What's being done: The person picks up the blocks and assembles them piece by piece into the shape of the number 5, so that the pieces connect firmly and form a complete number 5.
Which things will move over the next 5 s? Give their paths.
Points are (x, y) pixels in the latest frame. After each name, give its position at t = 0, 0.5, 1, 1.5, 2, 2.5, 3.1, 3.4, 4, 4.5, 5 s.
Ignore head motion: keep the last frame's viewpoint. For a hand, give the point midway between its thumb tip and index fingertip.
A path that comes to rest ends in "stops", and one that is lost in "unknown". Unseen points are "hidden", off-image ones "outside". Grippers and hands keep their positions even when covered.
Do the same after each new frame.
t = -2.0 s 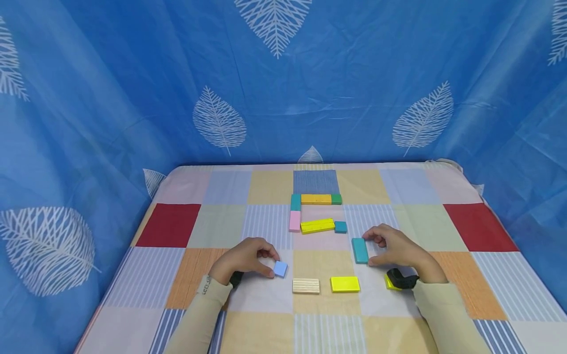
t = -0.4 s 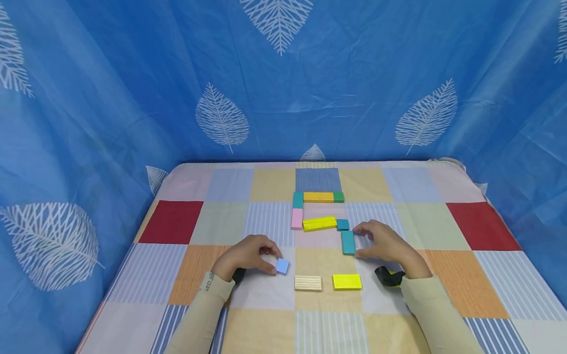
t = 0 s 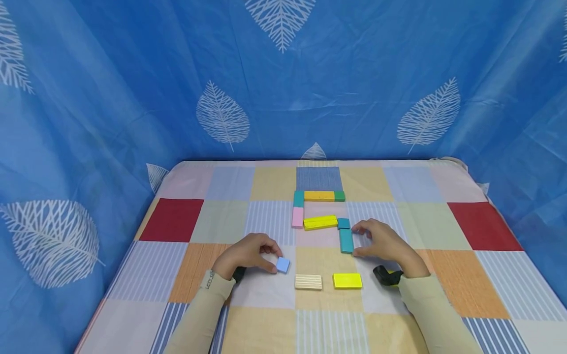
yellow rectangular block: (347, 281) (347, 281) (347, 281) (347, 281) (347, 281) (347, 280) (346, 276) (344, 271) (340, 264) stops
right hand: (355, 245) (354, 244) (354, 244) (355, 242) (351, 260) (345, 283) (346, 281) (344, 276) (339, 269) stops

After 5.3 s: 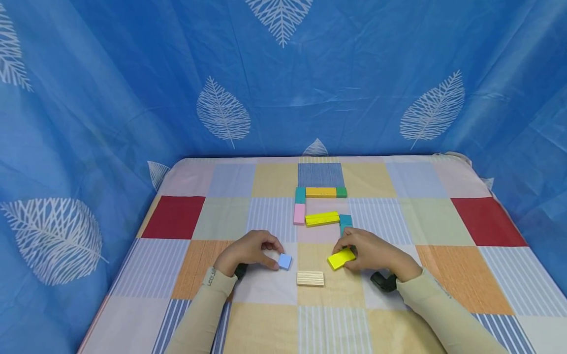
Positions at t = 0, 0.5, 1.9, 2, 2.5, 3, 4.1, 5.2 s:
striped natural wood block: (311, 278) (311, 278) (310, 277) (310, 277) (311, 274) (313, 267) stops
right hand: (341, 263) (338, 260) (313, 277) (313, 279) (316, 279) (318, 271) (319, 267) (366, 255)

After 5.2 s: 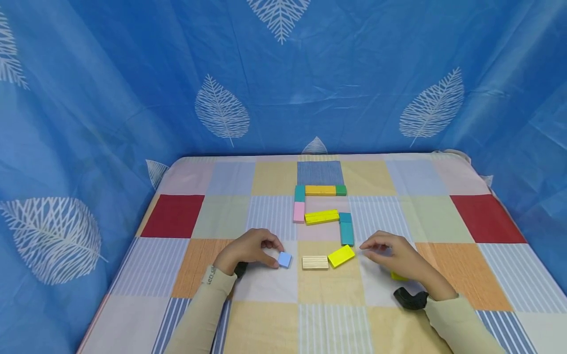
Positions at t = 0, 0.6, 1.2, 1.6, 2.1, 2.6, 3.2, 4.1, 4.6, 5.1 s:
small yellow square block: (399, 275) (399, 275) (398, 272) (398, 271) (398, 271) (397, 271) (389, 266) (367, 250) (352, 240) (341, 238)
right hand: (366, 254) (395, 263) (403, 275) (403, 274) (403, 274) (402, 273) (394, 269) (371, 253) (357, 243) (346, 241)

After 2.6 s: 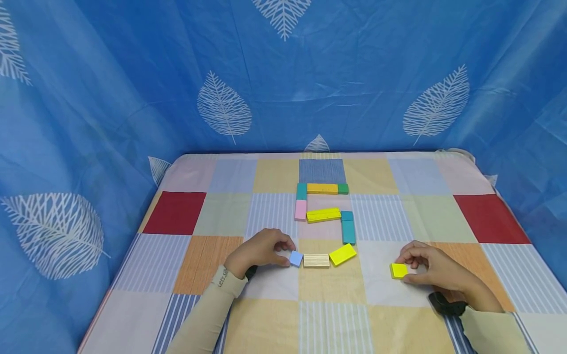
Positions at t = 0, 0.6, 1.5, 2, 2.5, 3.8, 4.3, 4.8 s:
small yellow square block: (399, 270) (391, 265) (368, 249) (354, 239) (343, 237) (317, 238) (308, 240) (306, 241)
right hand: (404, 273) (396, 268) (372, 252) (359, 242) (348, 239) (321, 239) (312, 240) (309, 242)

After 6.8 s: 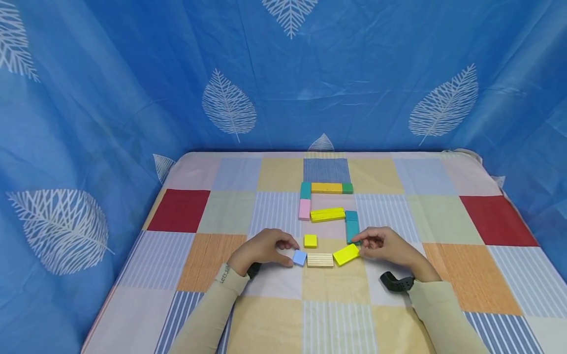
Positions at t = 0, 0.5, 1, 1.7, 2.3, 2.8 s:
small yellow square block: (310, 241) (310, 241) (310, 240) (296, 236) (290, 242) (292, 247)
left hand: (297, 259) (299, 247) (310, 243) (297, 239) (292, 243) (294, 247)

